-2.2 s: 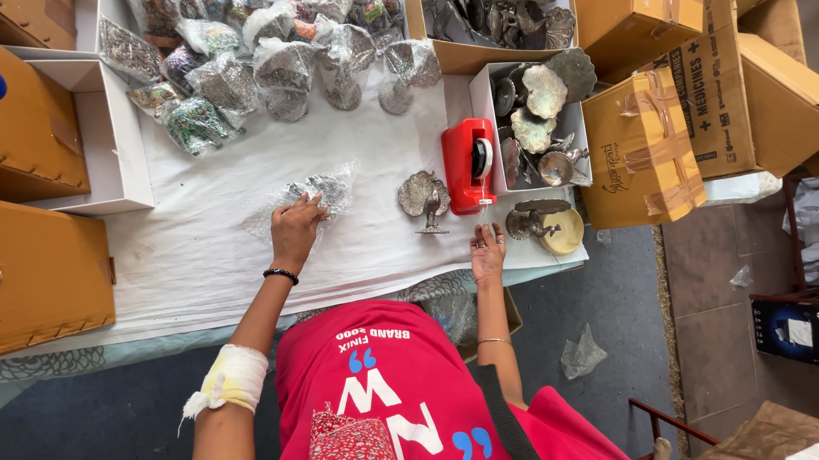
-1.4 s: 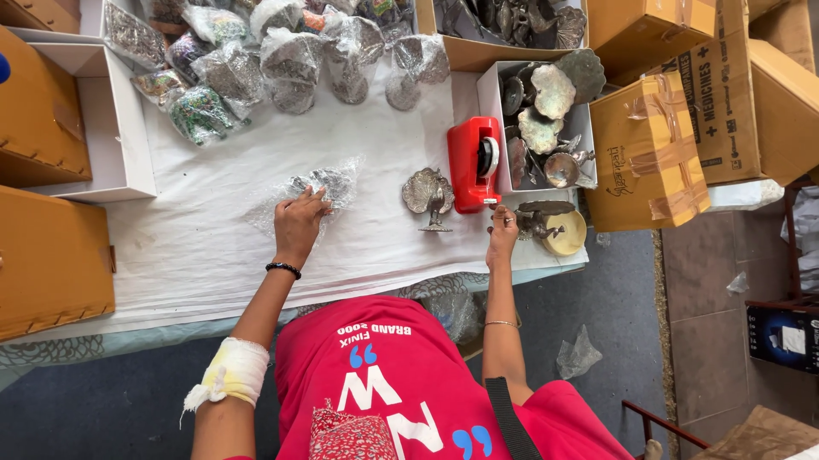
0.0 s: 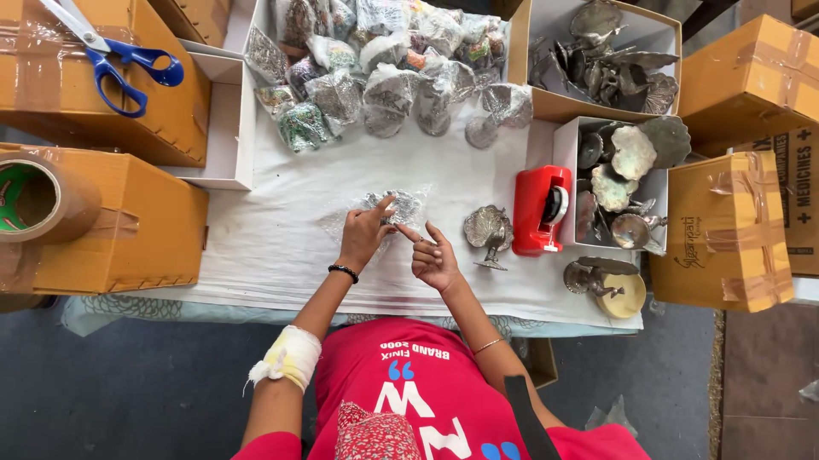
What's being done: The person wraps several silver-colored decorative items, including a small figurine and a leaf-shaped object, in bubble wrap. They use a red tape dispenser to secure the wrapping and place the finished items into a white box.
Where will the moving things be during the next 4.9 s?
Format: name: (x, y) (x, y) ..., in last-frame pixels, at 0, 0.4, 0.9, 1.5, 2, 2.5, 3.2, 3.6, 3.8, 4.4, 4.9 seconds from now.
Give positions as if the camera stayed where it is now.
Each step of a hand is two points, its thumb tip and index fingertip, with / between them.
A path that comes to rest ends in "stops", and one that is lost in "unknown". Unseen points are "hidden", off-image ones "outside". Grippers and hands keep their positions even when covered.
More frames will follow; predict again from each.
left hand: (395, 227)/(392, 195) (394, 231)/(395, 210) (394, 238)/(394, 222) (393, 235)/(389, 222) (373, 215)/(384, 211) (384, 247)/(389, 234) (391, 240)/(388, 228) (382, 237)/(392, 234) (386, 234)/(385, 226) (401, 244)/(396, 232) (398, 244)/(399, 234)
right hand: (428, 223)/(398, 224) (431, 221)/(396, 225) (431, 252)/(419, 250) (410, 191)/(410, 180) (420, 265)/(418, 259) (425, 253)/(405, 243) (394, 232)/(397, 223) (401, 249)/(399, 224) (403, 233)/(415, 217) (413, 236)/(406, 224) (409, 236)/(408, 229)

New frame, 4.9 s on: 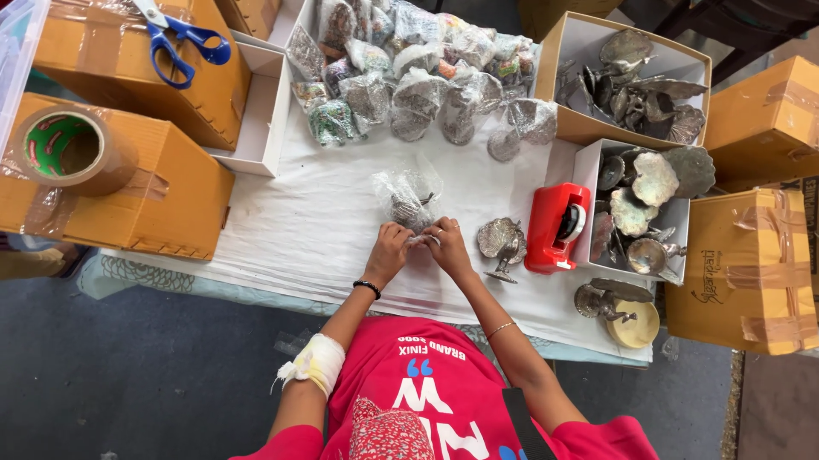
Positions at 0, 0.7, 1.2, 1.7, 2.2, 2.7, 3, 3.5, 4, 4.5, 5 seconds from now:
left hand: (411, 245)/(413, 235) (416, 238)/(417, 231) (422, 238)/(422, 218) (421, 235)/(422, 217) (414, 233)/(424, 213) (413, 225)/(396, 201) (403, 204)/(394, 208) (403, 188)/(388, 196) (403, 191)/(404, 193) (413, 201)/(405, 180) (415, 201)/(404, 190)
right hand: (422, 238)/(422, 232) (551, 258)/(557, 247) (576, 264)/(567, 270) (473, 283)/(474, 278) (429, 231)/(430, 219) (425, 205)/(448, 179) (429, 218)/(454, 201) (415, 196)/(431, 175) (414, 197)/(440, 168) (424, 186)/(457, 163) (428, 177)/(430, 172)

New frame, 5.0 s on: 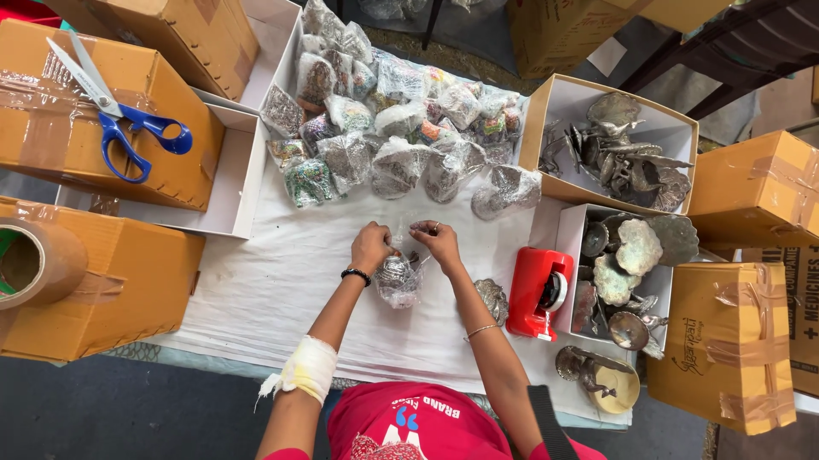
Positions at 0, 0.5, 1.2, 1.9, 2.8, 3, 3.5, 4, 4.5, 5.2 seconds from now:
left hand: (398, 255)/(387, 244) (400, 249)/(389, 240) (414, 268)/(402, 256) (409, 255)/(400, 251) (408, 249)/(401, 245) (408, 252)/(401, 250) (404, 255)/(404, 252) (409, 251)/(404, 248) (410, 250)/(409, 251) (410, 248)/(409, 254)
right hand: (412, 232)/(415, 225) (439, 250)/(429, 226) (417, 242)/(424, 237) (549, 347)/(549, 338) (524, 360)/(527, 359) (468, 344)/(470, 340) (404, 266)/(402, 256) (407, 279)/(412, 248) (407, 278)/(419, 246) (424, 251)/(427, 248)

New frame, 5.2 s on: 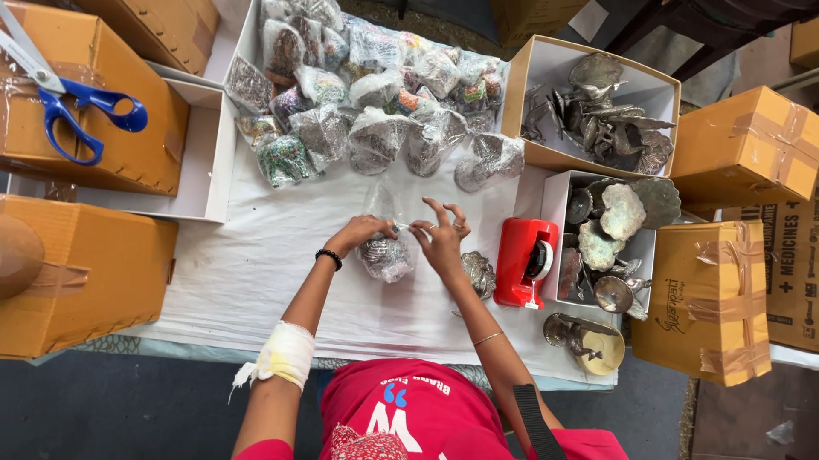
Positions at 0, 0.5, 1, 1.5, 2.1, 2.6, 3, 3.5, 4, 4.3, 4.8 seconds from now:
left hand: (394, 230)/(394, 235) (395, 231)/(385, 215) (394, 226)/(382, 215) (387, 243)/(363, 211) (349, 218)/(353, 225) (371, 227)/(365, 230) (371, 229)/(352, 208) (371, 232)/(370, 222) (369, 229)/(363, 216) (388, 247)/(368, 235) (381, 250)/(372, 240)
right hand: (409, 232)/(412, 228) (389, 241)/(396, 248) (384, 245)/(401, 246) (389, 244)/(412, 253) (403, 212)/(404, 209) (390, 217)/(400, 210) (390, 217)/(399, 206) (385, 221)/(385, 211) (385, 228)/(376, 219) (382, 225)/(379, 217) (394, 254)/(391, 250)

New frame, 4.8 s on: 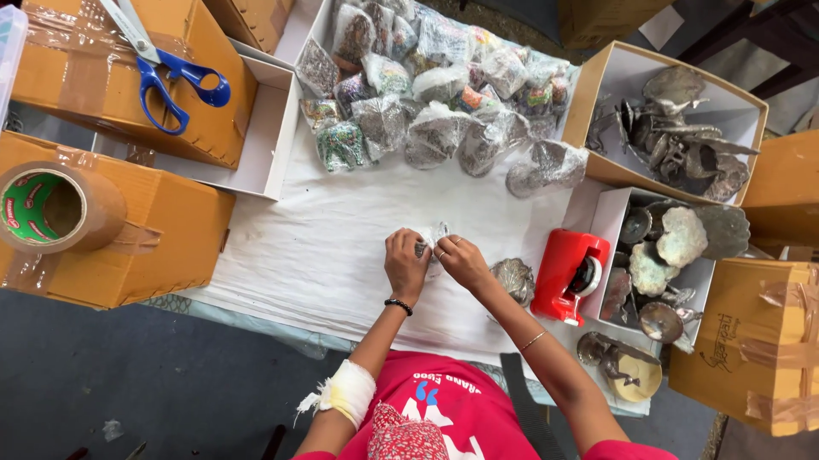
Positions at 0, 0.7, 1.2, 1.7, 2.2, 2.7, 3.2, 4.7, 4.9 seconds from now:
bubble-wrapped silver figurine: (429, 249) (429, 248) (429, 252) (440, 257) (438, 253) (436, 248) (440, 257) (371, 255) (382, 252)
left hand: (428, 249)/(421, 239) (423, 259)/(433, 243) (423, 266)/(433, 257) (437, 266)/(444, 261) (439, 257)/(439, 252) (434, 258)/(440, 253) (432, 256)/(433, 240) (377, 257)/(368, 236) (380, 257)/(376, 241)
right hand: (440, 255)/(438, 251) (436, 268)/(433, 258) (572, 328)/(570, 316) (579, 337)/(570, 335) (513, 337)/(511, 338) (439, 255)/(446, 268) (438, 298)/(449, 300) (448, 286)/(454, 294) (421, 268)/(423, 261)

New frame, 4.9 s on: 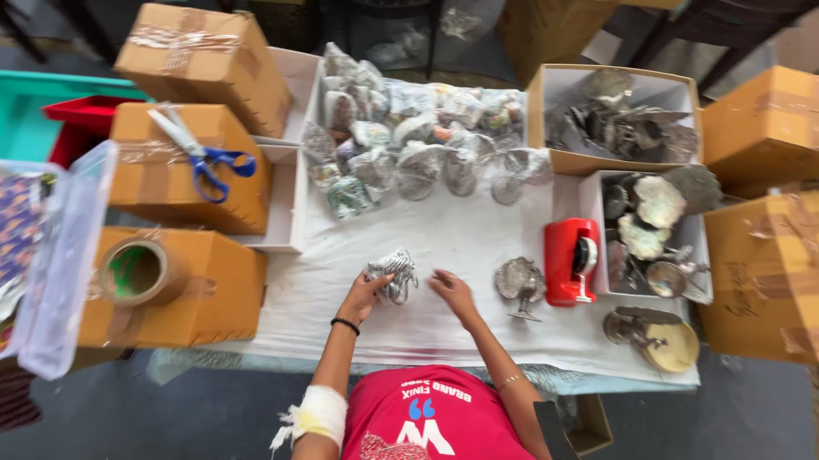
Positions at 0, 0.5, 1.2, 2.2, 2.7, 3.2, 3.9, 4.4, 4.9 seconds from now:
bubble-wrapped silver figurine: (394, 275) (532, 216) (562, 190) stops
silver leaf-shaped ornament with round base: (608, 87) (608, 87) (608, 87) (608, 87) (608, 87) (616, 93) (592, 99) (468, 243) (460, 237)
left hand: (392, 278)/(388, 267) (446, 286)/(450, 278) (432, 284)/(439, 283) (418, 290)/(425, 289) (421, 287)/(425, 288) (419, 285)/(424, 286) (431, 284)/(433, 281) (458, 248)/(452, 234) (446, 236)/(447, 227)
right hand: (431, 281)/(433, 276) (520, 217)/(540, 217) (563, 199)/(577, 182) (529, 339)/(511, 309) (594, 124)/(595, 117) (602, 105)/(609, 93) (588, 125)/(591, 110) (480, 263)/(474, 253) (527, 276)/(540, 268)

